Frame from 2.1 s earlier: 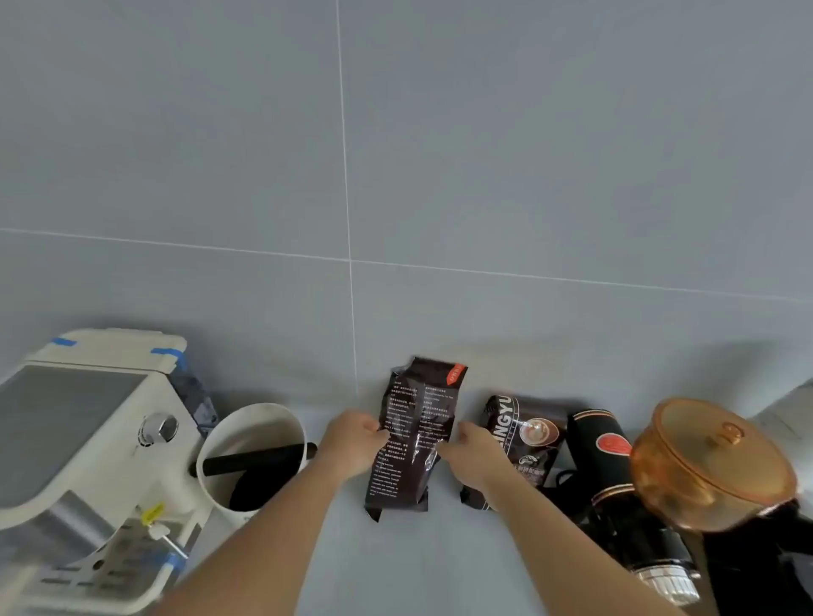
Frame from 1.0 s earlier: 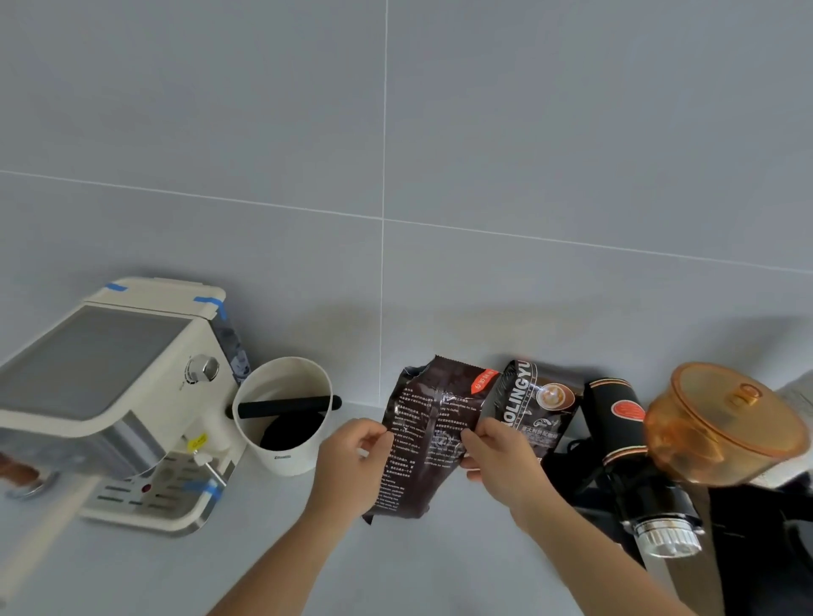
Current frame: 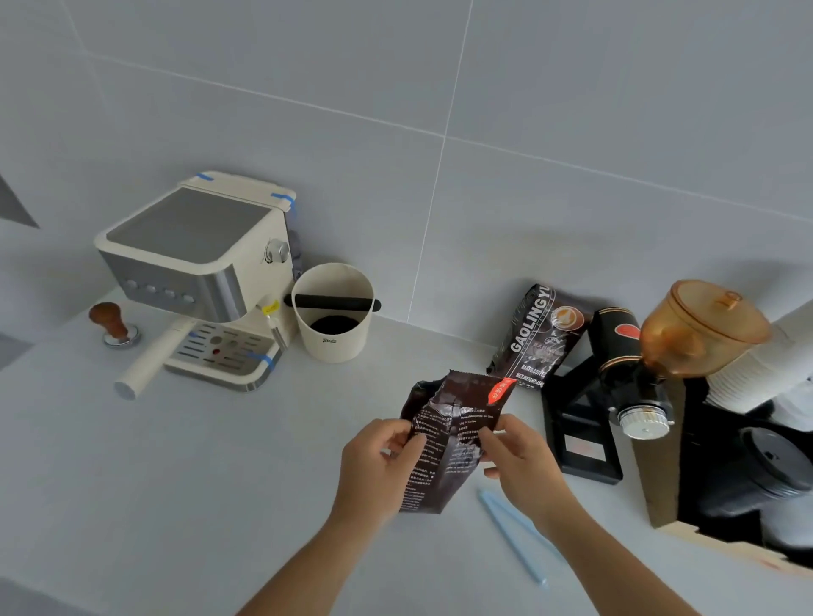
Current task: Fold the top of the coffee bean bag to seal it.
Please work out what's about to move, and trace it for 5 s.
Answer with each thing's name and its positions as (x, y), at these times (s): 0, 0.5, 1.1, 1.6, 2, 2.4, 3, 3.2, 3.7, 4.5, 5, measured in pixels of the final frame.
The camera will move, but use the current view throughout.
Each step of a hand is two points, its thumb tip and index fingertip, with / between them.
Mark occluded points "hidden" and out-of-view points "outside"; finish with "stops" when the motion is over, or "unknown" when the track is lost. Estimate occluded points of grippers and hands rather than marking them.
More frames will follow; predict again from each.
dark brown coffee bean bag: (447, 441) (445, 446) (442, 448) (443, 449) (443, 451) (441, 450) (440, 449) (437, 453) (435, 451) (434, 457) (431, 463)
left hand: (418, 436)/(414, 432) (425, 428)/(417, 433) (439, 399)/(434, 385) (438, 392)/(447, 385) (441, 396)/(456, 385) (448, 397)/(451, 380) (440, 393)/(448, 382) (437, 395)/(446, 389) (445, 405)/(446, 389) (435, 406)/(444, 393) (451, 410)/(445, 404)
right hand: (482, 430)/(473, 432) (487, 406)/(499, 399) (481, 399)/(488, 402) (490, 406)/(476, 386) (485, 406)/(473, 396) (469, 417)/(461, 388) (472, 397)/(462, 396) (474, 405)/(461, 397) (475, 403)/(464, 400) (472, 418)/(464, 412) (467, 422)/(462, 414)

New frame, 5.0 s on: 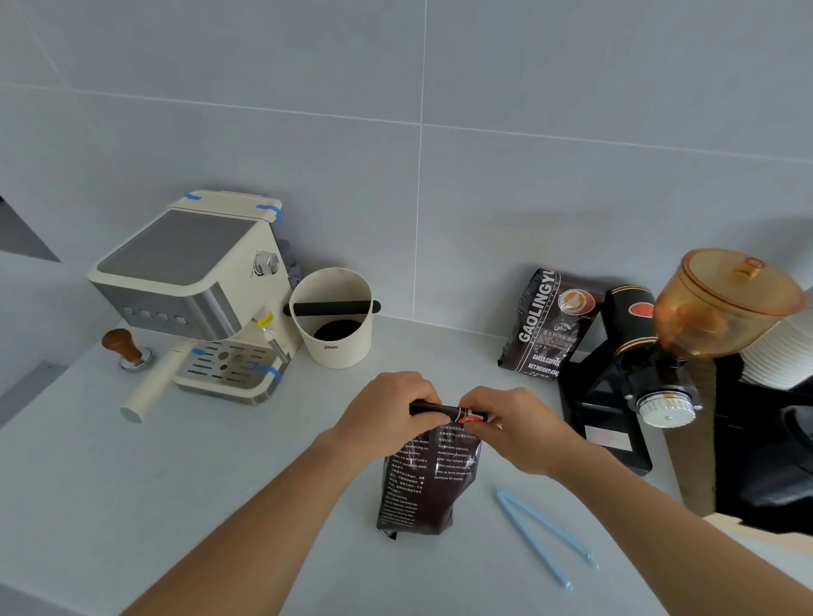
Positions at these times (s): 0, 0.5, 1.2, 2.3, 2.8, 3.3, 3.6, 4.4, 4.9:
dark brown coffee bean bag: (429, 469) (430, 472) (432, 477) (430, 490) (429, 490) (427, 507) (429, 503) (491, 446) (471, 466)
left hand: (447, 412)/(441, 406) (417, 412)/(426, 408) (409, 414)/(421, 407) (405, 452)/(422, 424) (438, 442)/(441, 435) (433, 450)/(428, 448) (428, 432)/(440, 430) (344, 385)/(349, 383) (485, 414)/(474, 412)
right hand: (466, 424)/(460, 416) (470, 424)/(466, 419) (467, 420)/(460, 421) (477, 434)/(467, 441) (472, 438)/(469, 447) (467, 453)/(470, 458) (461, 437)/(471, 447) (532, 412)/(525, 413) (508, 421)/(503, 422)

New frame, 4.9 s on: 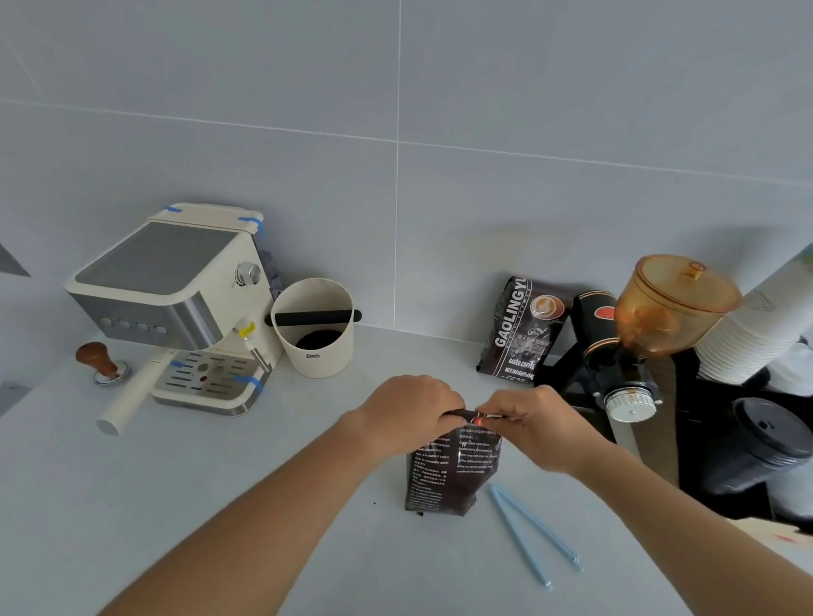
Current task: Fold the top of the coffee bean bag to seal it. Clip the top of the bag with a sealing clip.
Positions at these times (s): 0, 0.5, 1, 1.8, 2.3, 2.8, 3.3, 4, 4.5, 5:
dark brown coffee bean bag: (450, 464) (451, 475) (449, 487) (440, 517) (434, 516) (437, 505) (430, 501) (431, 498) (430, 502) (426, 513)
light blue sealing clip: (530, 533) (530, 533) (530, 533) (530, 533) (530, 533) (530, 533) (530, 533) (523, 518) (520, 450) (478, 447)
left hand: (462, 413)/(452, 412) (462, 427)/(435, 416) (454, 444)/(419, 437) (417, 457)/(422, 466) (431, 441)/(442, 450) (444, 443)/(442, 439) (425, 437)/(428, 434) (426, 433)/(430, 429) (425, 438)/(429, 434) (425, 450)/(430, 444)
right hand: (484, 419)/(480, 420) (472, 432)/(495, 425) (470, 451)/(508, 450) (467, 481)/(509, 497) (470, 473)/(500, 506) (472, 462)/(509, 491) (552, 487)/(565, 514) (548, 526)/(536, 504) (531, 458)/(523, 438) (483, 444)/(471, 424)

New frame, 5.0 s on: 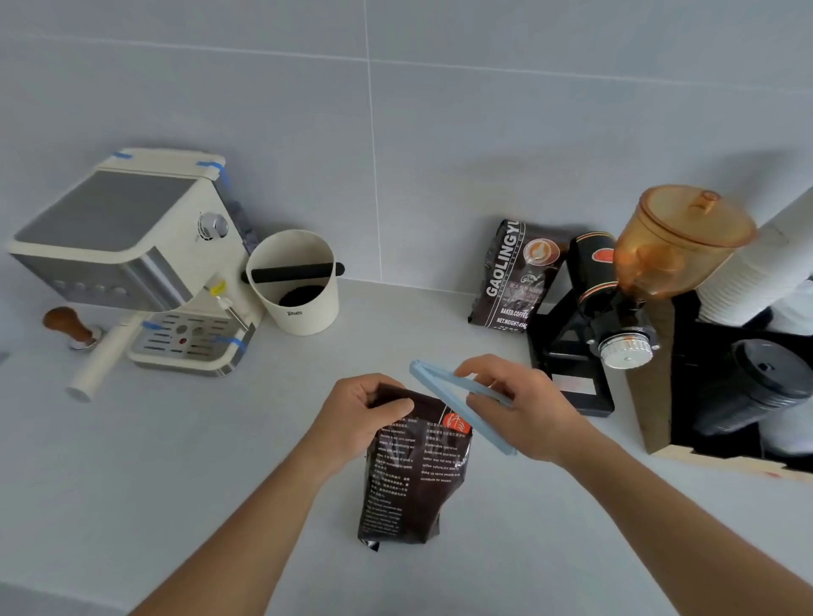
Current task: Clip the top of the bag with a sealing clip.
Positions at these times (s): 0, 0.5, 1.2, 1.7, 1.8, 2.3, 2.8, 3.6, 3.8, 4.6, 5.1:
dark brown coffee bean bag: (412, 467) (410, 475) (407, 475) (406, 476) (407, 476) (409, 477) (407, 484) (421, 472) stops
light blue sealing clip: (462, 401) (427, 405) (411, 439) (409, 421) (408, 420) (422, 413) (416, 413) (427, 409) (430, 407) (419, 412) (431, 413)
left hand: (409, 406)/(414, 400) (403, 409)/(414, 398) (399, 407)/(396, 388) (398, 405)/(399, 390) (397, 408)/(399, 389) (394, 410)/(392, 396) (383, 418)/(381, 404) (418, 420)/(428, 400) (419, 410)/(430, 390) (402, 416)/(407, 392) (419, 416)/(425, 405)
right hand: (469, 397)/(455, 377) (432, 378)/(412, 370) (412, 439)/(410, 394) (424, 454)/(401, 387) (430, 449)/(401, 387) (456, 431)/(432, 385) (451, 446)/(440, 422) (453, 419)/(444, 412) stops

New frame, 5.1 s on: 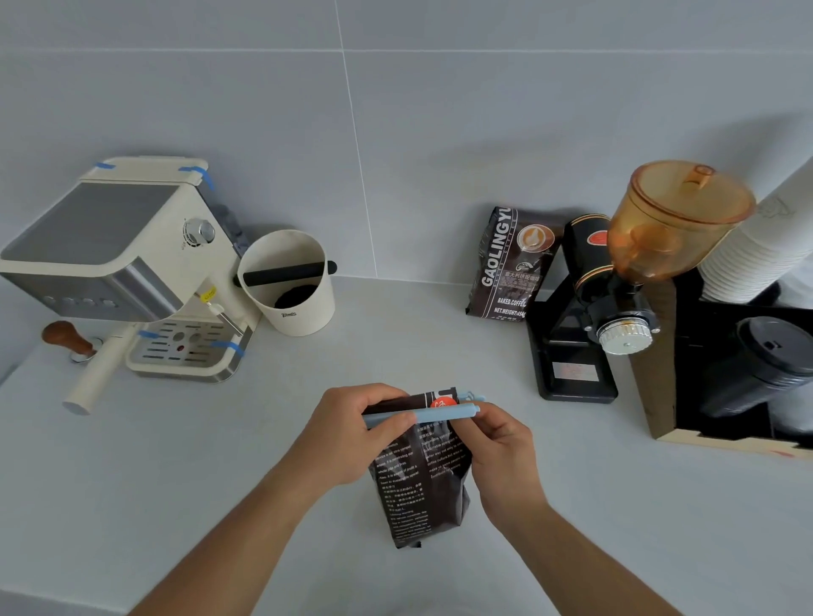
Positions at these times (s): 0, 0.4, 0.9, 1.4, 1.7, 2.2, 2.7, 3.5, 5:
dark brown coffee bean bag: (420, 470) (418, 474) (416, 479) (422, 482) (421, 482) (423, 491) (428, 485) (435, 476) (442, 482)
light blue sealing clip: (422, 411) (420, 414) (423, 418) (438, 417) (437, 418) (438, 422) (442, 417) (433, 414) (443, 416)
left hand: (411, 414)/(417, 402) (409, 416)/(416, 405) (417, 420)/(419, 413) (439, 420)/(434, 406) (439, 418)/(425, 412) (447, 422)/(436, 422) (448, 417)/(430, 424) (386, 423)/(394, 415) (419, 465)/(416, 434)
right hand: (453, 413)/(442, 407) (458, 418)/(470, 419) (456, 425)/(450, 408) (457, 426)/(452, 413) (455, 427)/(450, 415) (447, 428)/(445, 423) (455, 414)/(449, 421) (474, 414)/(474, 416) (470, 419)/(473, 417)

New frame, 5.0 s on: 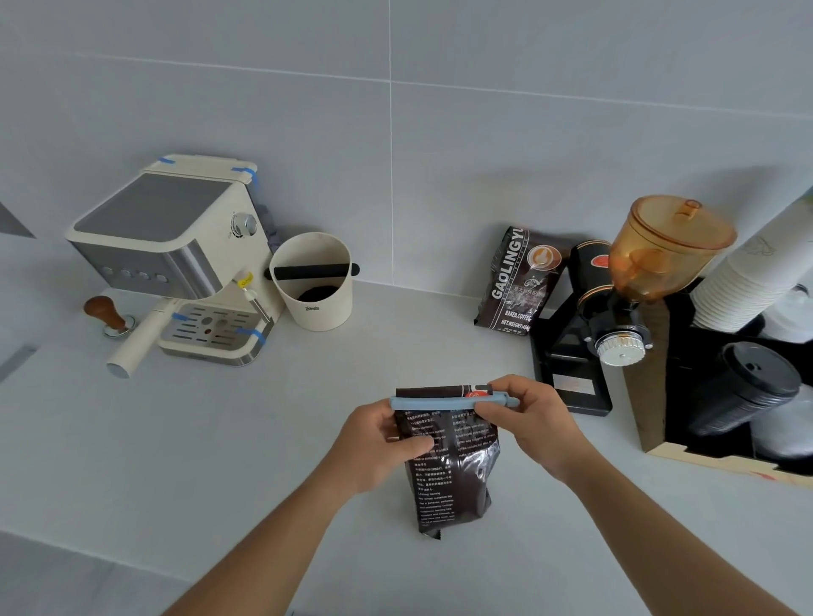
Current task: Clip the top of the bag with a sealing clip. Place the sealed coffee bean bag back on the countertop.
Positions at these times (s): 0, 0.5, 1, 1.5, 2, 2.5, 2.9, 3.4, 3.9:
dark brown coffee bean bag: (448, 460) (427, 414) (456, 413) (436, 420) (415, 324) (427, 273) (440, 267) stops
light blue sealing clip: (453, 401) (433, 372) (470, 371) (450, 350) (412, 265) (431, 234) (443, 230) stops
left hand: (429, 443)/(428, 415) (426, 408)/(412, 395) (459, 439)/(468, 414) (419, 430)/(422, 396) (406, 333)/(400, 317) (418, 278)/(410, 265) (429, 268)/(427, 255) (428, 268)/(428, 258) (425, 273)/(426, 262)
right hand: (478, 405)/(480, 404) (426, 442)/(442, 388) (457, 422)/(466, 387) (448, 408)/(447, 378) (432, 318)/(435, 297) (434, 284)/(443, 259) (444, 278)/(456, 255) (449, 287)/(460, 263) (454, 280)/(453, 262)

